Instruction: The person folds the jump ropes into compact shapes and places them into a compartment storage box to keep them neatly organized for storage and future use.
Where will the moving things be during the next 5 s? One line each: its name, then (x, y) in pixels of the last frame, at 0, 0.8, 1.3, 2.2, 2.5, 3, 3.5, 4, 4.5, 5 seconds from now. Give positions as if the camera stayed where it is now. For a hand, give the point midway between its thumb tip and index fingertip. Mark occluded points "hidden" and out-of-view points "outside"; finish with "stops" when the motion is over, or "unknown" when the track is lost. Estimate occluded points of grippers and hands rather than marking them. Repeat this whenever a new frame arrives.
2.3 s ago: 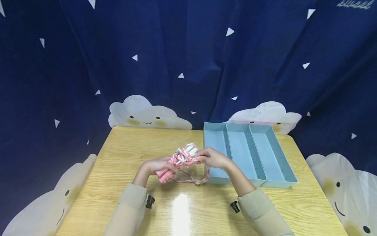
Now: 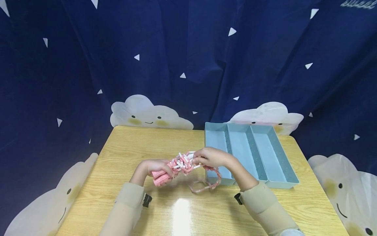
pink and white beaded jump rope: (177, 166) (179, 170) (183, 174) (185, 179) (187, 179) (187, 178) (187, 178) (186, 175) (183, 173) (180, 169)
left hand: (174, 177) (175, 181) (180, 184) (178, 190) (181, 190) (180, 190) (181, 189) (180, 187) (178, 185) (176, 180)
right hand: (197, 164) (199, 162) (197, 165) (196, 164) (198, 163) (198, 163) (194, 160) (191, 159) (189, 161) (197, 161)

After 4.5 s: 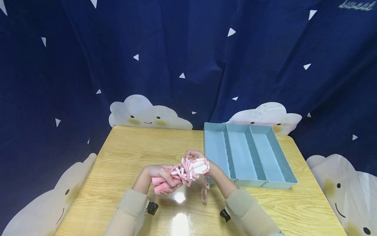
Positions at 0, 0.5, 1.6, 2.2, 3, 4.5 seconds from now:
pink and white beaded jump rope: (182, 173) (180, 169) (175, 163) (173, 159) (174, 158) (171, 151)
left hand: (177, 185) (175, 180) (172, 175) (172, 172) (174, 169) (174, 162)
right hand: (188, 161) (196, 161) (191, 168) (190, 173) (186, 169) (187, 174)

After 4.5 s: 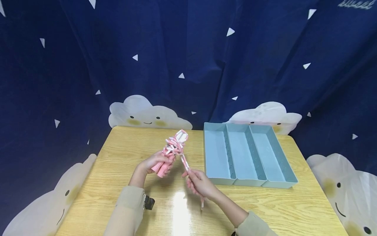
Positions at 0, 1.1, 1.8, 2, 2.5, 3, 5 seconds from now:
pink and white beaded jump rope: (171, 151) (176, 157) (179, 169) (180, 171) (185, 176) (191, 178) (184, 167)
left hand: (174, 162) (176, 168) (178, 179) (179, 180) (182, 184) (187, 189) (180, 179)
right hand: (186, 175) (190, 170) (194, 167) (197, 166) (197, 163) (198, 160) unknown

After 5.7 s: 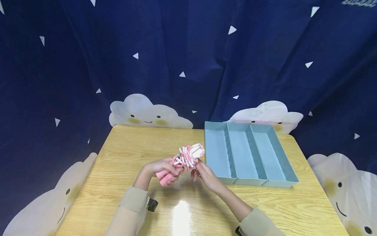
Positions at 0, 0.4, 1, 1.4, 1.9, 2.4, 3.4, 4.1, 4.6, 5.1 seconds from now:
left hand: (180, 174) (180, 172) (181, 172) (181, 172) (184, 170) (187, 169) (188, 169) (186, 169) (189, 170) (189, 172)
right hand: (194, 163) (196, 162) (199, 160) (203, 160) (202, 159) (207, 155) (209, 150) (205, 149) (204, 154) (205, 155)

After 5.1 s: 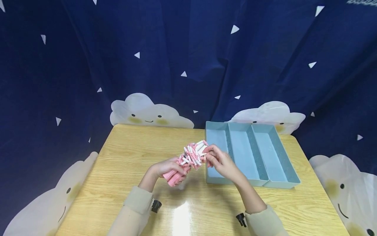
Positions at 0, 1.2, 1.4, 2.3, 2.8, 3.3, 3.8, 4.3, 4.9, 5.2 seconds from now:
right hand: (207, 155) (208, 154) (209, 153) (208, 152) (206, 153) (210, 150) (213, 148) (209, 149) (208, 153) (209, 149)

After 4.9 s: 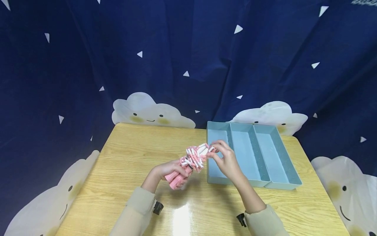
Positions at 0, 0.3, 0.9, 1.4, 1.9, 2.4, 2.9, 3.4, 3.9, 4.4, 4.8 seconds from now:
pink and white beaded jump rope: (190, 163) (191, 163) (192, 165) (193, 169) (193, 169) (193, 170) (194, 170) (194, 168) (193, 166) (195, 160) (198, 155)
left hand: (192, 174) (192, 174) (193, 177) (195, 180) (195, 180) (194, 182) (195, 180) (193, 180) (193, 178) (195, 174) (201, 168)
right hand: (210, 153) (211, 149) (212, 148) (212, 149) (212, 148) (212, 148) (212, 149) (212, 146) (217, 144) (229, 143) (235, 147)

